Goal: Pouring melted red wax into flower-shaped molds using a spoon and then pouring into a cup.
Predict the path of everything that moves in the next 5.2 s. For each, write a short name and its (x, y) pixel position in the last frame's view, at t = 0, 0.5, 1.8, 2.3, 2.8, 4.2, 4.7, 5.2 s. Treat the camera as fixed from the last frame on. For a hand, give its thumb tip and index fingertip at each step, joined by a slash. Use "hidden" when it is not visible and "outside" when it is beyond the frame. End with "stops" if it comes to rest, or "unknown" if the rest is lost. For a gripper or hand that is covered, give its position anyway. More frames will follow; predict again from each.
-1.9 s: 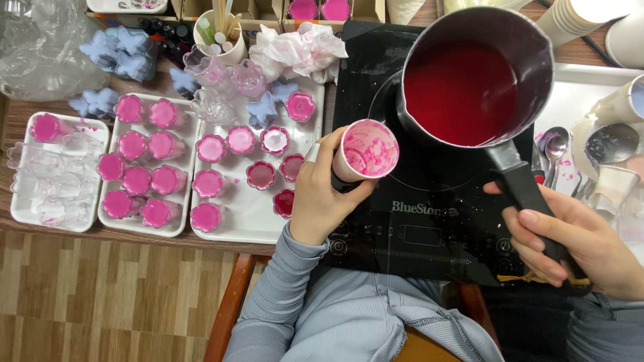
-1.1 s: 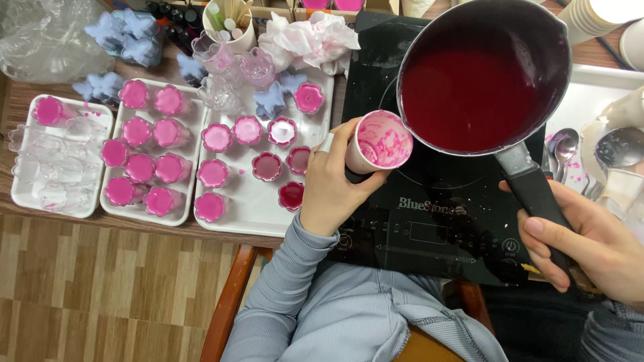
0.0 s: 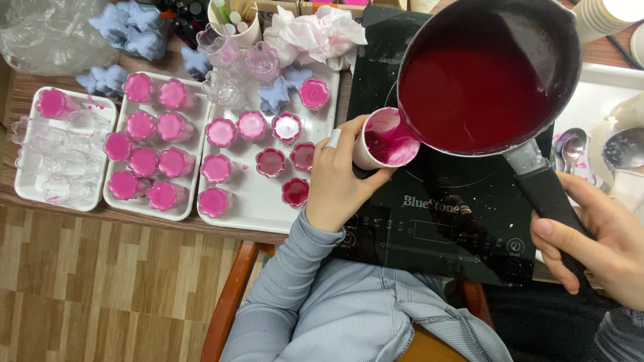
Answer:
metal saucepan with black handle: (489, 76) (487, 77) (486, 76) (502, 68) (519, 69) (538, 75) (541, 75) (534, 74)
pink-stained paper cup: (388, 139) (387, 139) (384, 139) (384, 142) (384, 142) (387, 146) (389, 147) (412, 151)
left hand: (394, 168)/(369, 116) (393, 170)/(368, 118) (391, 171)/(362, 120) (391, 185)/(352, 116) (372, 188)/(337, 122) (404, 180)/(366, 105) (404, 177)/(361, 103) (423, 185)/(384, 103)
right hand: (540, 222)/(530, 187) (541, 223)/(528, 186) (540, 225)/(529, 185) (557, 219)/(538, 178) (568, 205)/(529, 172) (581, 192)/(539, 171) (581, 190)/(537, 173) (567, 197)/(532, 171)

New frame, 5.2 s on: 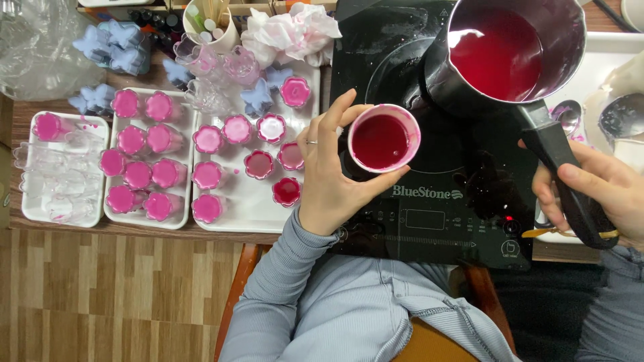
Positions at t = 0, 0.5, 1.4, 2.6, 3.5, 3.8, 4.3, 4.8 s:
pink-stained paper cup: (383, 139) (410, 147) (466, 128) outside (601, 63) (605, 64) (610, 63) (615, 59)
left hand: (403, 171)/(349, 94) (427, 181)/(380, 98) (479, 150)/(438, 63) (536, 177)/(538, 65) (540, 169)/(589, 112) (565, 170)/(620, 128) (597, 157)/outside outside
right hand: (561, 168)/(526, 146) (583, 157)/(613, 105) (443, 163)/(475, 28) (633, 55)/outside (581, 68)/outside (581, 71)/outside (584, 59)/outside outside

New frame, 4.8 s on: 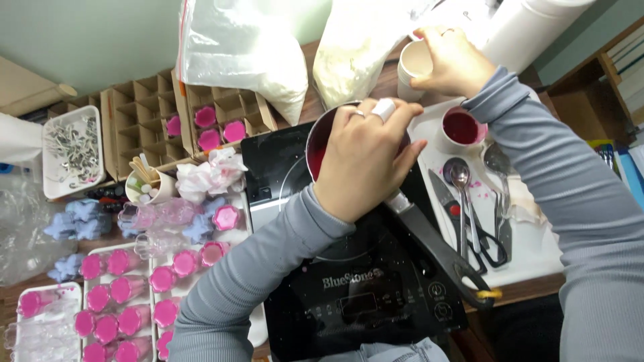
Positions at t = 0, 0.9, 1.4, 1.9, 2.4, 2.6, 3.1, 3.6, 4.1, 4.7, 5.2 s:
metal saucepan with black handle: (322, 146) (322, 146) (322, 146) (322, 146) (322, 146) (322, 146) (329, 165) (320, 168) (302, 178) (313, 171) (321, 163)
white paper cup: (416, 62) (422, 60) (444, 37) (344, 152) (279, 233) (279, 241) (296, 240) (293, 239) (286, 236) (284, 231) (287, 228)
left hand: (424, 144)/(418, 110) (405, 133)/(395, 99) (388, 129)/(371, 87) (361, 191)/(305, 109) (300, 253)/(260, 205) (299, 260)/(261, 218) (313, 258)/(279, 218) (313, 258)/(255, 207) (307, 254)/(258, 213) (305, 246)/(263, 215) (306, 246)/(265, 215)
right hand: (413, 81)/(416, 32) (417, 76)/(425, 35) (441, 60)/(452, 27) (365, 185)/(334, 103) (357, 217)/(333, 153) (453, 169)/(443, 135) (441, 227)/(412, 223) (426, 225)/(401, 228) (420, 235)/(396, 235) (437, 242)/(418, 236) (448, 240)/(434, 229)

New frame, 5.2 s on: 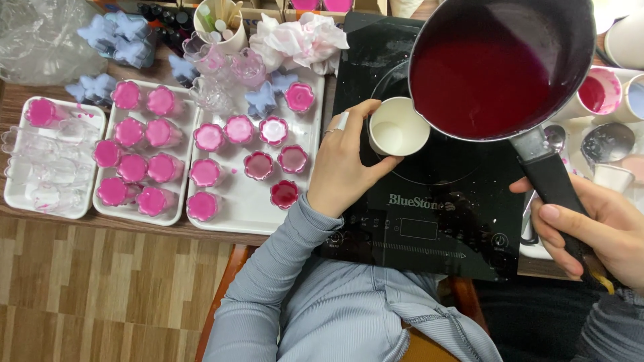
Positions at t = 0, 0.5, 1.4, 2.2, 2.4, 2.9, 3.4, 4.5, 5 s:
metal saucepan with black handle: (500, 60) (497, 61) (495, 63) (493, 63) (493, 64) (493, 64) (504, 59) (525, 67) (520, 71)
left hand: (401, 156)/(376, 103) (397, 154)/(374, 103) (394, 153)/(375, 103) (393, 152)/(374, 100) (393, 152)/(370, 97) (393, 152)/(367, 96) (392, 157)/(366, 100) (414, 159)/(388, 92) (414, 157)/(390, 92)
right hand: (546, 204)/(521, 190) (546, 207)/(524, 188) (545, 205)/(526, 186) (546, 203)/(528, 183) (547, 206)/(528, 183) (547, 206)/(528, 181) (555, 197)/(529, 183) (559, 186)/(522, 181) (551, 188)/(513, 184)

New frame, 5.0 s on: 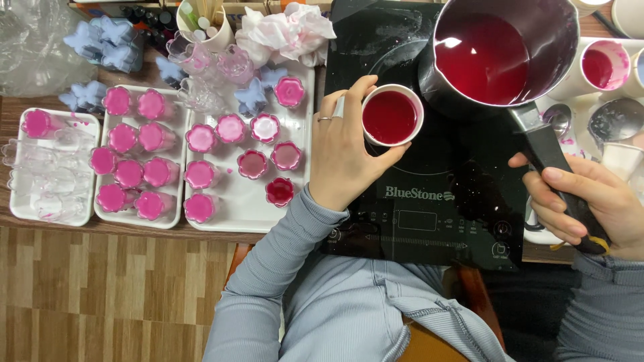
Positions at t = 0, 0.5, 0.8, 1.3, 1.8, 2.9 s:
metal saucepan with black handle: (502, 45) (504, 47) (509, 46) (527, 44) (585, 18) (585, 18)
white paper cup: (391, 116) (392, 113) (401, 98) (452, 68) (544, 69) outside
left hand: (404, 145)/(372, 78) (407, 136)/(366, 66) (412, 127)/(370, 50) (457, 108)/outside (535, 115)/outside outside
right hand: (554, 168)/(513, 165) (547, 166)/(507, 163) (543, 164)/(501, 161) (538, 160)/(495, 156) (561, 157)/(539, 139) (585, 137)/(610, 124)

